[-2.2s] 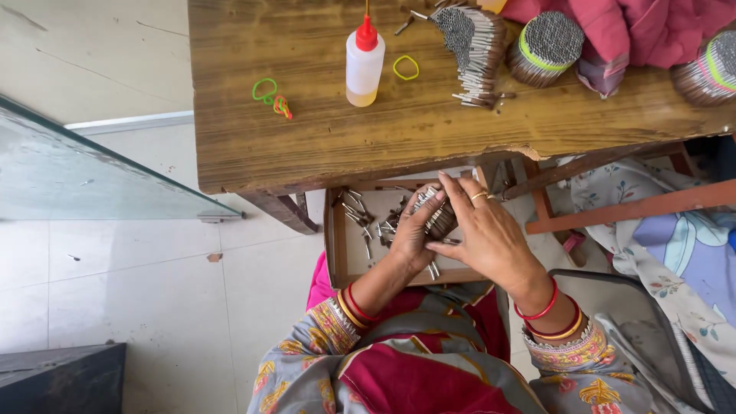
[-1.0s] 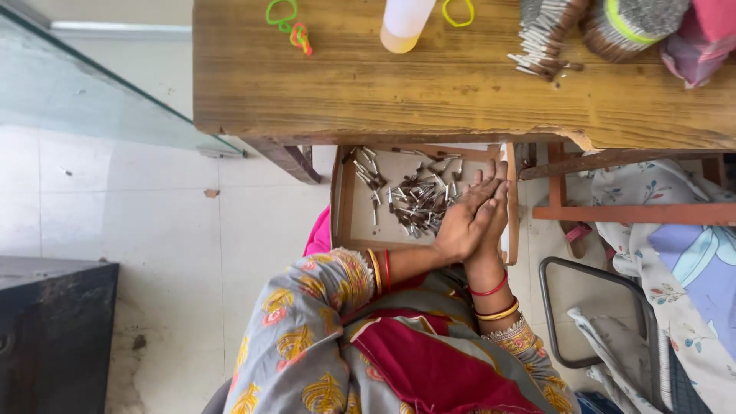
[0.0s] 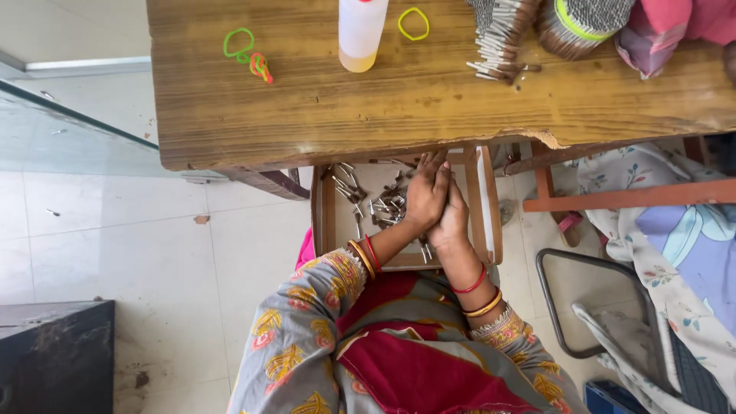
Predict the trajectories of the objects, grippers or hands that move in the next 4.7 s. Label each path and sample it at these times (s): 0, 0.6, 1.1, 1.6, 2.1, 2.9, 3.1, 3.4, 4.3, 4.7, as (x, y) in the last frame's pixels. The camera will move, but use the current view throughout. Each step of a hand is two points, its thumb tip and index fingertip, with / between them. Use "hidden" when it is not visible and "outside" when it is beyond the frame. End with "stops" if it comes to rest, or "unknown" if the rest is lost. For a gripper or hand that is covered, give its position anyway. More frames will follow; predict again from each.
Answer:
left hand: (447, 170)/(447, 152) (449, 176)/(446, 158) (441, 171)/(439, 159) (441, 167)/(439, 154) (446, 169)/(447, 151) (450, 180)/(447, 157) (452, 185)/(449, 163) (445, 178)/(441, 158) (445, 179)/(443, 159) (441, 174)/(438, 161)

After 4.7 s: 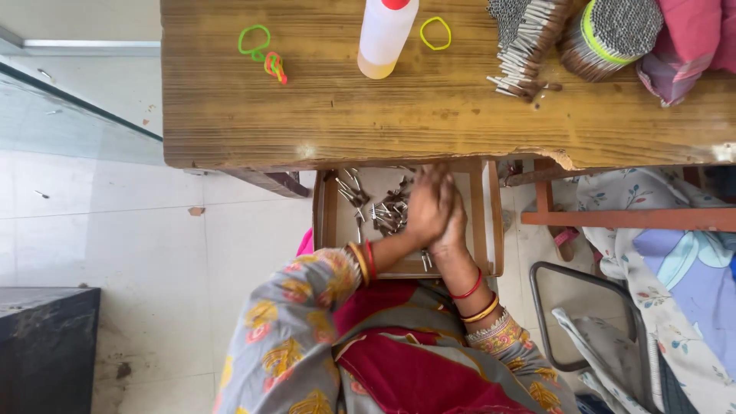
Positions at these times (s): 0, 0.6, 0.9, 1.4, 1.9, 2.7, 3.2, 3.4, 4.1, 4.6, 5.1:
left hand: (448, 187)/(446, 171) (447, 179)/(442, 165) (445, 178)/(441, 162) (449, 181)/(446, 163) (452, 183)/(448, 165) (453, 191)/(448, 167) (453, 194)/(448, 169) (442, 171)/(438, 165) (454, 183)/(449, 171) (448, 183)/(441, 174) (434, 162)/(438, 161)

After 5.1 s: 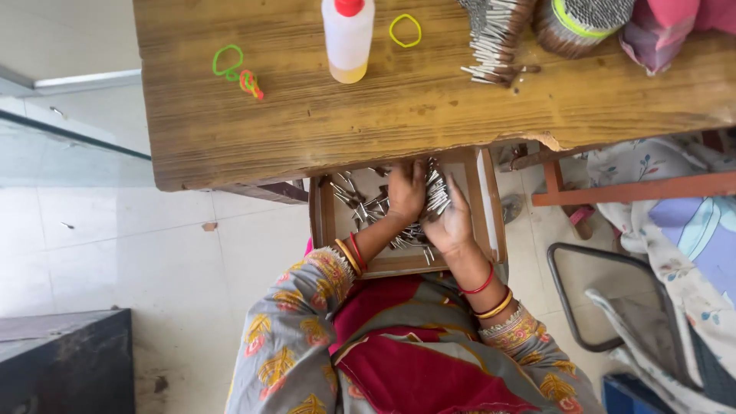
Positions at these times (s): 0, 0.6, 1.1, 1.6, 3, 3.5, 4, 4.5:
bunch of brown brush tips with metal ferrules: (435, 193) (434, 202) (422, 204) hidden hidden hidden hidden hidden
left hand: (422, 160)/(426, 158) (410, 178)/(427, 176) (365, 184)/(382, 190) (374, 184)/(399, 186) (399, 208)/(400, 204) (412, 197)/(413, 193) (386, 176)/(386, 193) (403, 186)/(411, 189)
right hand: (455, 176)/(430, 166) (438, 213)/(438, 186) (471, 195)/(467, 169) (440, 199)/(423, 179) (484, 192)/(480, 167) (429, 199)/(423, 184) (420, 202)/(416, 191) (402, 217)/(398, 215)

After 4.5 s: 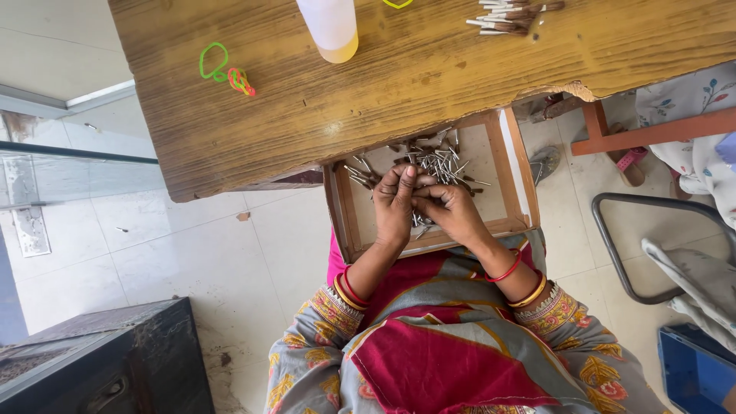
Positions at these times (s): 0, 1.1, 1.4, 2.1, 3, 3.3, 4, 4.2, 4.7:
small bunch of brown brush tips: hidden hidden hidden (447, 176) (492, 151) (478, 159) (459, 170) (440, 175) (427, 186)
left hand: (410, 171)/(420, 172) (421, 155)/(418, 152) (427, 169)/(432, 162) (442, 186)/(444, 186) (428, 182)/(430, 177) (403, 168)/(403, 166) (389, 208)/(401, 208) (400, 204)/(402, 198) (421, 194)/(426, 193)
right hand: (415, 202)/(411, 200) (477, 175)/(477, 157) (487, 163)/(463, 151) (454, 182)/(449, 177) (495, 161)/(485, 158) (488, 167)/(481, 159) (459, 177)/(456, 156) (442, 184)/(437, 169) (434, 189)/(430, 187)

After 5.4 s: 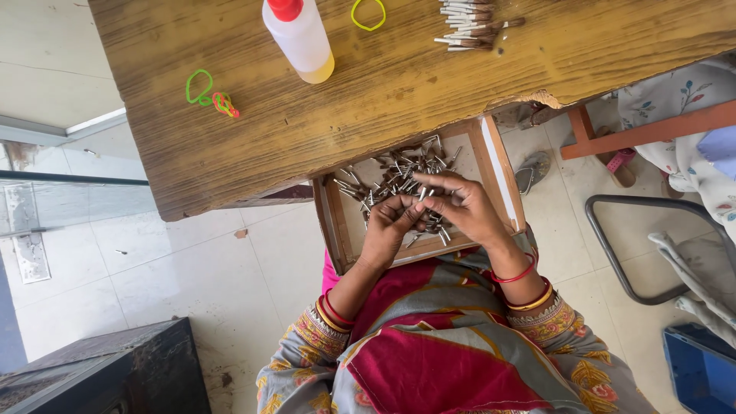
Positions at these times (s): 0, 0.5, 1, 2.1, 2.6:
left hand: (419, 205)/(425, 207) (423, 207)/(426, 208) (415, 211)/(415, 201) (388, 233)/(394, 221) (402, 180)/(396, 169)
right hand: (425, 203)/(417, 180) (438, 177)/(428, 183) (423, 195)/(424, 193) (449, 215)/(442, 206) (425, 175)/(410, 168)

